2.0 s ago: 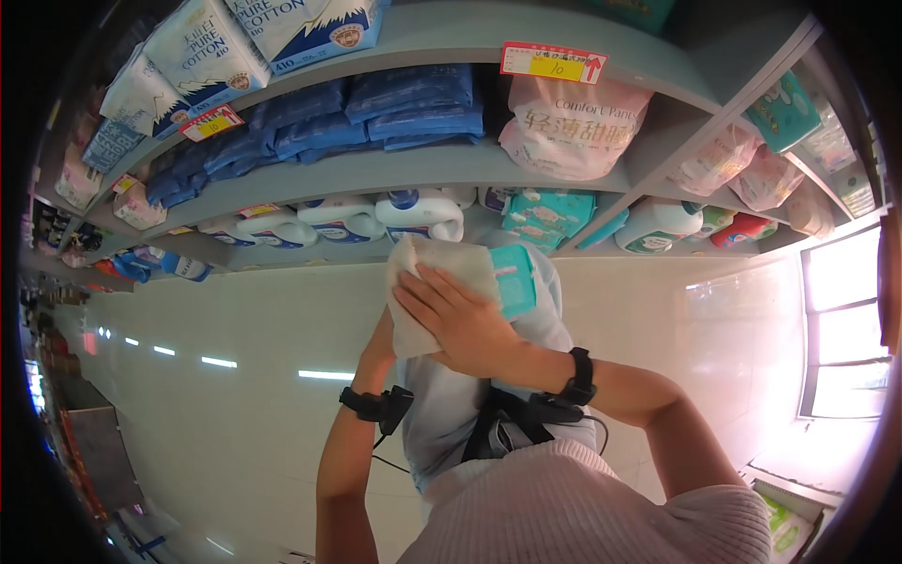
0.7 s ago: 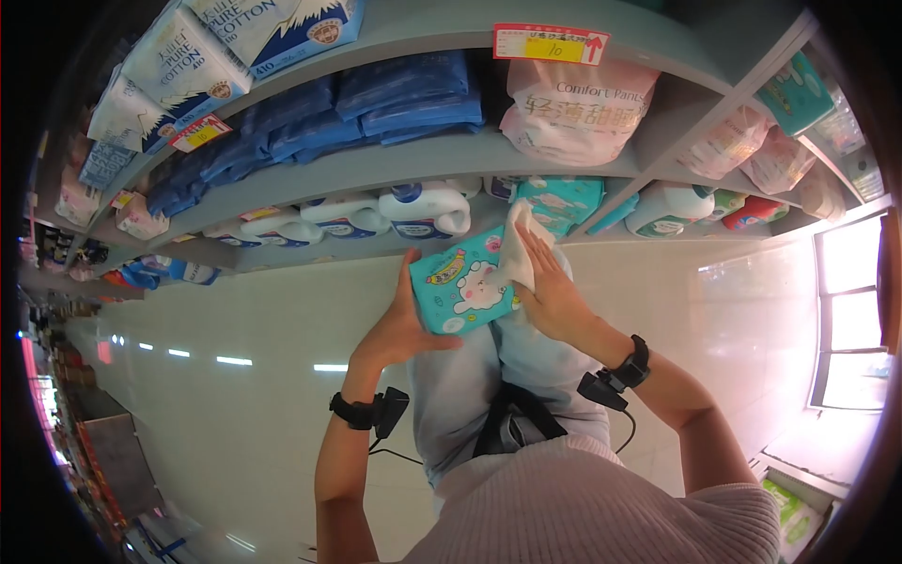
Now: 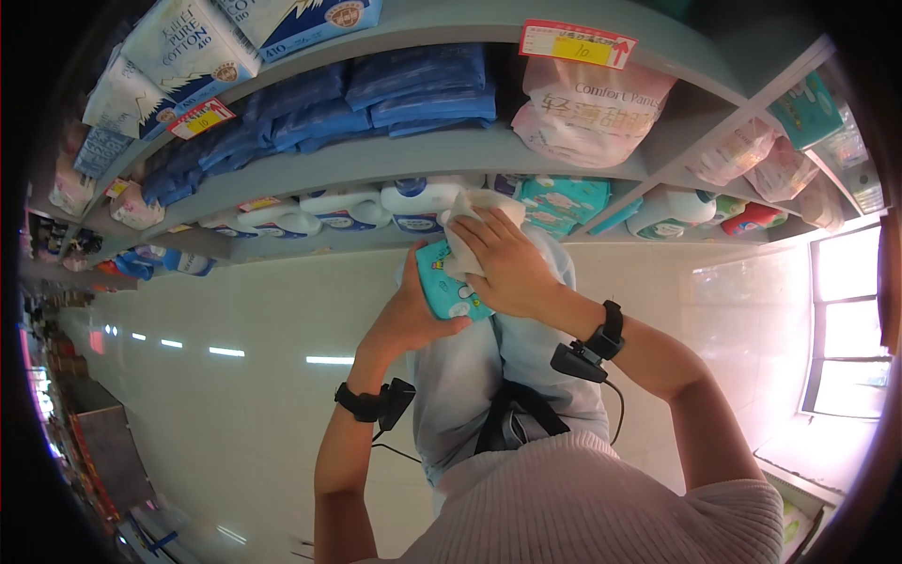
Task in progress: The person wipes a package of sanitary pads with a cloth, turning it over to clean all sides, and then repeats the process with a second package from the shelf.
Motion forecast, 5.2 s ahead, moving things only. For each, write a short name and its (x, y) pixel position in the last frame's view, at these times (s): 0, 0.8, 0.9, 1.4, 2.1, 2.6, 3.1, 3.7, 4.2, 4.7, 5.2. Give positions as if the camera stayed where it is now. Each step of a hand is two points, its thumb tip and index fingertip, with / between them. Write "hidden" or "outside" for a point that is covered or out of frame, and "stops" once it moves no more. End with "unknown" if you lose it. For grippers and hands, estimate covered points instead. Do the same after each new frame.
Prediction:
teal sanitary pad package: (454, 281) (465, 283) (469, 281) (474, 293) (527, 264) (519, 253) (453, 304) (536, 286) (433, 296) (482, 285) (483, 292)
white cloth: (476, 228) (513, 262) (511, 249) (472, 240) (476, 294) (464, 272) (503, 270) (488, 274) (500, 281) (539, 280) (557, 281)
left hand: (468, 324)/(425, 237) (468, 331)/(432, 251) (471, 329)/(432, 251) (473, 339)/(431, 253) (462, 349)/(441, 286) (447, 326)/(442, 281) (480, 332)/(441, 264) (459, 335)/(434, 276) (470, 335)/(435, 266) (459, 329)/(431, 277) (479, 331)/(435, 265)
right hand: (474, 278)/(459, 227) (526, 313)/(506, 258) (526, 293)/(507, 240) (479, 245)/(489, 240) (438, 372)/(417, 324) (430, 338)/(406, 282) (487, 281)/(472, 229) (425, 337)/(427, 268) (476, 345)/(454, 277) (548, 293)/(532, 236) (571, 260)/(541, 236)

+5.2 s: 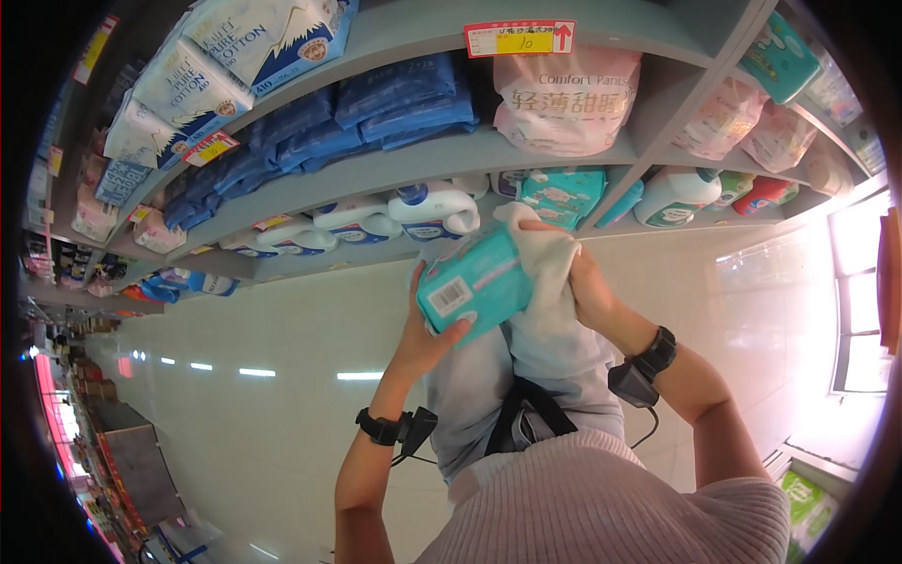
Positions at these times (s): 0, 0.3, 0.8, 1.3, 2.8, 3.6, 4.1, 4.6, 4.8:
teal sanitary pad package: (475, 285) (485, 279) (471, 248) stops
white cloth: (545, 268) (568, 272) (506, 299) (484, 284) (467, 284) (471, 318) (452, 297) (459, 297) (467, 297)
left hand: (473, 322)/(432, 264) (482, 333)/(447, 257) (472, 316)/(457, 274) (395, 311)/(419, 305) (422, 340)/(417, 338) (443, 395)/(440, 389) (424, 318)/(400, 288) (429, 306)/(407, 274) (427, 305)/(410, 286)
right hand: (556, 246)/(526, 226) (588, 234)/(562, 232) (516, 287)/(478, 259) (549, 263)/(537, 208) (527, 332)/(521, 295) (545, 341)/(534, 323) (486, 312)/(478, 259) (470, 342)/(445, 290) (507, 287)/(501, 244)

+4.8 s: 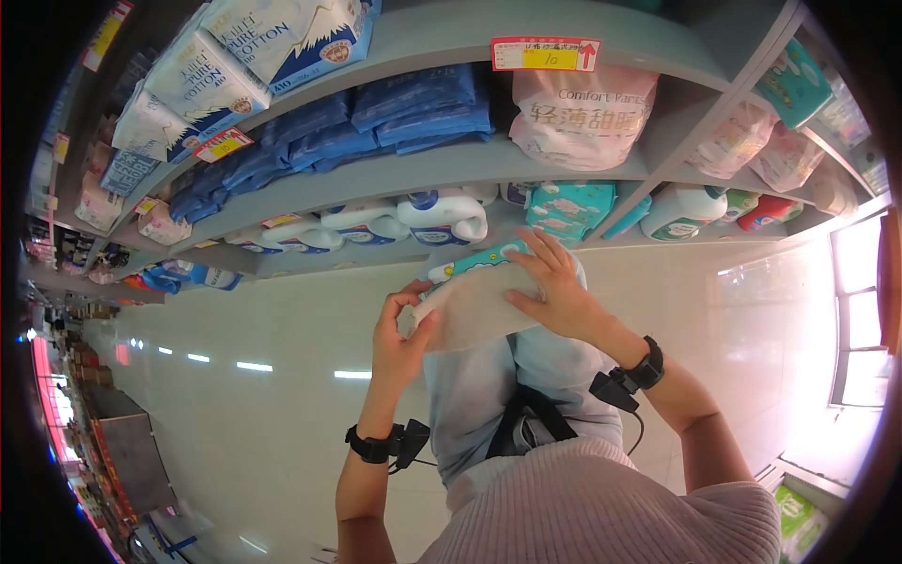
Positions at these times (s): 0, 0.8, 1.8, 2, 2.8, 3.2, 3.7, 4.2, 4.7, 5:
teal sanitary pad package: (482, 261) (482, 261) (477, 303) (481, 285) (478, 286) (490, 296) (477, 274) (467, 279) (486, 295) (486, 289)
white cloth: (476, 306) (482, 317) (482, 265) (506, 241) (474, 283) (477, 269) (487, 313) (558, 252) (538, 291) (524, 303)
left hand: (437, 313)/(420, 293) (448, 377)/(454, 364) (480, 356)/(428, 268) (484, 341)/(428, 261) (489, 334)/(452, 248) (497, 327)/(461, 243) (486, 336)/(444, 265) (452, 301)/(443, 278) (492, 343)/(465, 284) (495, 341)/(449, 287)
right hand: (516, 298)/(512, 255) (550, 348)/(541, 335) (503, 295)/(487, 256) (525, 267)/(514, 232) (509, 307)/(485, 290) (513, 284)/(491, 265) (517, 330)/(487, 318) (582, 258)/(570, 236) (546, 316)/(543, 253) (541, 323)/(525, 285)

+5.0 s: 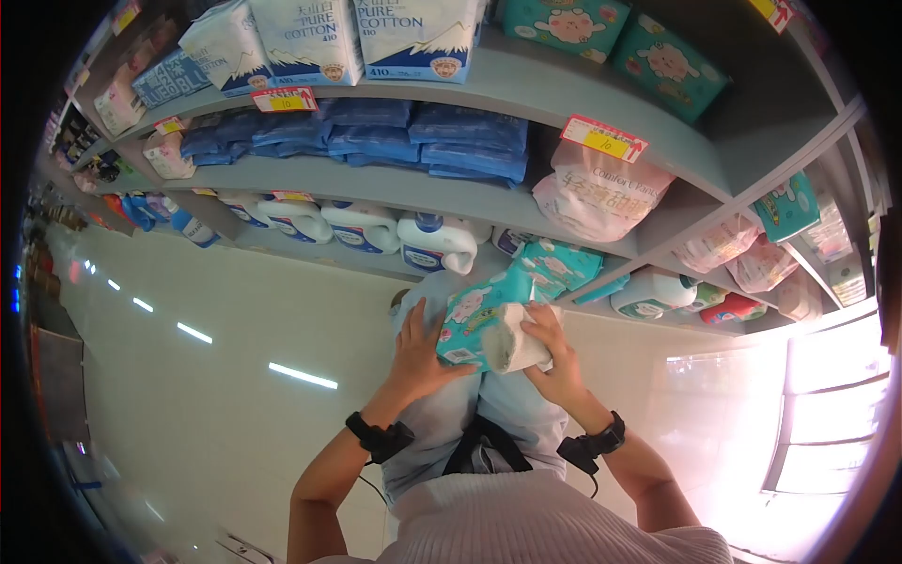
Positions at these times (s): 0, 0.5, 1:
white cloth: (516, 338) (500, 349) (492, 313)
left hand: (473, 368)/(442, 308) (474, 360)/(483, 276) (476, 370)/(467, 277)
right hand: (525, 360)/(522, 323) (517, 367)/(489, 346) (510, 342)/(486, 306)

